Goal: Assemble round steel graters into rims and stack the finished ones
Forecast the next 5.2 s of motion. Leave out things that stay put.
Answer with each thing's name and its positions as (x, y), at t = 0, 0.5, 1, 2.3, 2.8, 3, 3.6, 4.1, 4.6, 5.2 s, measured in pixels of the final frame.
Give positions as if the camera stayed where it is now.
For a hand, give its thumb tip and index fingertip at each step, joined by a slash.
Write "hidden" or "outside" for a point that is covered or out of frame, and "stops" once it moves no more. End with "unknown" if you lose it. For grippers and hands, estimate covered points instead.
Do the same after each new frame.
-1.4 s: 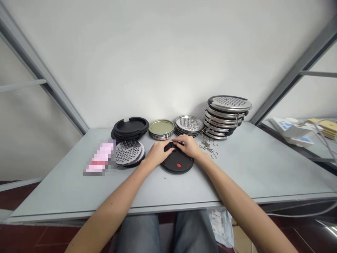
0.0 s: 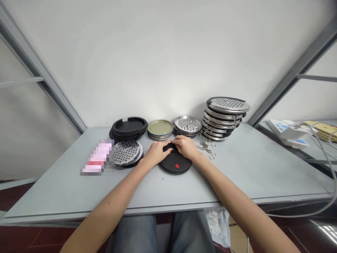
left hand: (171, 149)/(172, 141) (173, 148)/(173, 143) (173, 149)/(172, 142) (175, 150)/(175, 144) (176, 149)/(177, 146) (176, 149)/(176, 140) (176, 149)/(177, 142) (175, 149)/(175, 142) (173, 149)/(172, 140) (172, 147)/(172, 141)
right hand: (175, 143)/(170, 142) (175, 144)/(170, 143) (176, 143)/(171, 143) (179, 144)/(173, 144) (179, 144)/(175, 145) (180, 143)/(175, 142) (178, 142)/(175, 143) (179, 140)/(176, 141) (178, 142)/(177, 144) (177, 139)/(178, 141)

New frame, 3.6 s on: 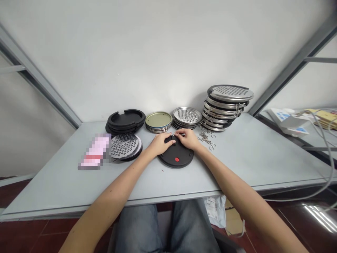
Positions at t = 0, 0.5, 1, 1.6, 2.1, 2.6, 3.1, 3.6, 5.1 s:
round steel grater with black rim: (176, 152) (176, 152) (176, 152) (177, 153) (176, 150) (169, 137) (192, 113) (205, 130) (178, 132)
left hand: (175, 141)/(175, 134) (174, 141)/(174, 134) (172, 141)/(170, 132) (171, 140)/(171, 133) (171, 137)/(171, 132) (164, 128)/(161, 120) (155, 126)/(158, 121) (171, 138)/(176, 136) (170, 131)/(168, 125)
right hand: (177, 134)/(174, 135) (178, 132)/(175, 133) (177, 134)/(176, 136) (176, 131)/(177, 133) (180, 126)/(178, 126) (176, 139)/(172, 134) (196, 120)/(192, 114) (216, 135)/(211, 127) (193, 130)/(191, 126)

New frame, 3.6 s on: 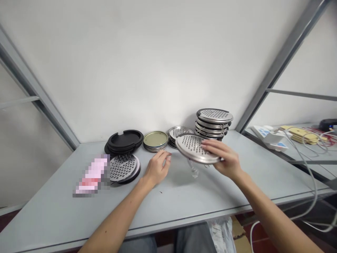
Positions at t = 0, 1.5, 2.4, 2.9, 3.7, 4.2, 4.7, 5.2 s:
round steel grater with black rim: (198, 149) (175, 152) (173, 155) (174, 153) (172, 151) (180, 147) (219, 107) (216, 109)
left hand: (169, 157)/(173, 156) (167, 150)/(165, 145) (161, 153)/(158, 144) (169, 156)/(159, 140) (174, 166)/(156, 142) (171, 163)/(158, 139) (171, 158)/(168, 147) (168, 157)/(169, 156)
right hand: (208, 153)/(203, 147) (189, 149)/(186, 145) (188, 150)/(184, 144) (189, 150)/(185, 145) (187, 161)/(186, 143) (198, 152)/(190, 147) (233, 112)/(231, 107) (230, 115)/(224, 109)

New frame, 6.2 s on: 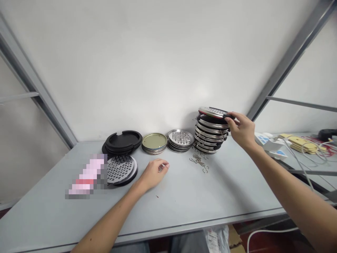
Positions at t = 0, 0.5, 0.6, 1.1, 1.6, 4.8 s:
left hand: (168, 165)/(170, 166) (169, 167)/(171, 169) (170, 167)/(172, 169) (170, 168)/(171, 170) (170, 169)/(173, 171) (215, 134)/(201, 122)
right hand: (226, 118)/(225, 114) (224, 121)/(224, 116) (222, 123)/(225, 116) (226, 122)/(228, 116) (218, 128)/(224, 114) (229, 114)/(225, 119)

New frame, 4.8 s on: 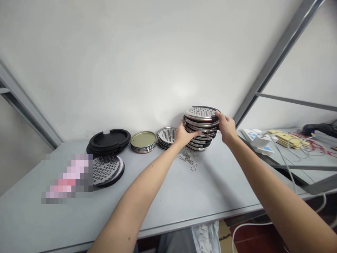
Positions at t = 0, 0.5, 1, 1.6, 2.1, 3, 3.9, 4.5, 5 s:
right hand: (216, 111)/(213, 116) (220, 111)/(218, 114) (223, 109)/(219, 114) (224, 108)/(219, 114) (224, 111)/(216, 114) unknown

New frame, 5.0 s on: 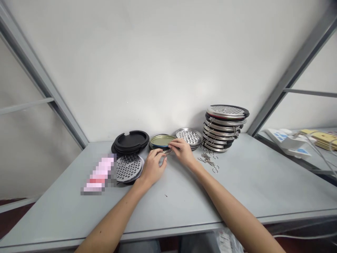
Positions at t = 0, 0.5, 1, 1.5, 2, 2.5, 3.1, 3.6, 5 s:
olive-gold round metal tray: (163, 141) (183, 155) (174, 170) (172, 170) (174, 170) (177, 169) (180, 171) stops
perforated steel grater disc: (128, 167) (128, 167) (128, 167) (128, 167) (128, 167) (128, 167) (128, 167) (129, 166) (174, 164)
left hand: (164, 158)/(167, 156) (167, 159)/(169, 153) (167, 168)/(169, 169) (170, 174)/(172, 173) (161, 159)/(165, 157) (172, 178)/(172, 168) (142, 162)/(133, 147) (140, 165)/(124, 153) (184, 177)/(178, 149)
right hand: (170, 145)/(167, 145) (197, 150)/(194, 150) (183, 177)/(180, 174) (189, 151)/(189, 142) (181, 162)/(177, 160) (184, 159)/(181, 159) (184, 158)/(181, 158) (184, 158)/(181, 158) (183, 155)/(179, 153)

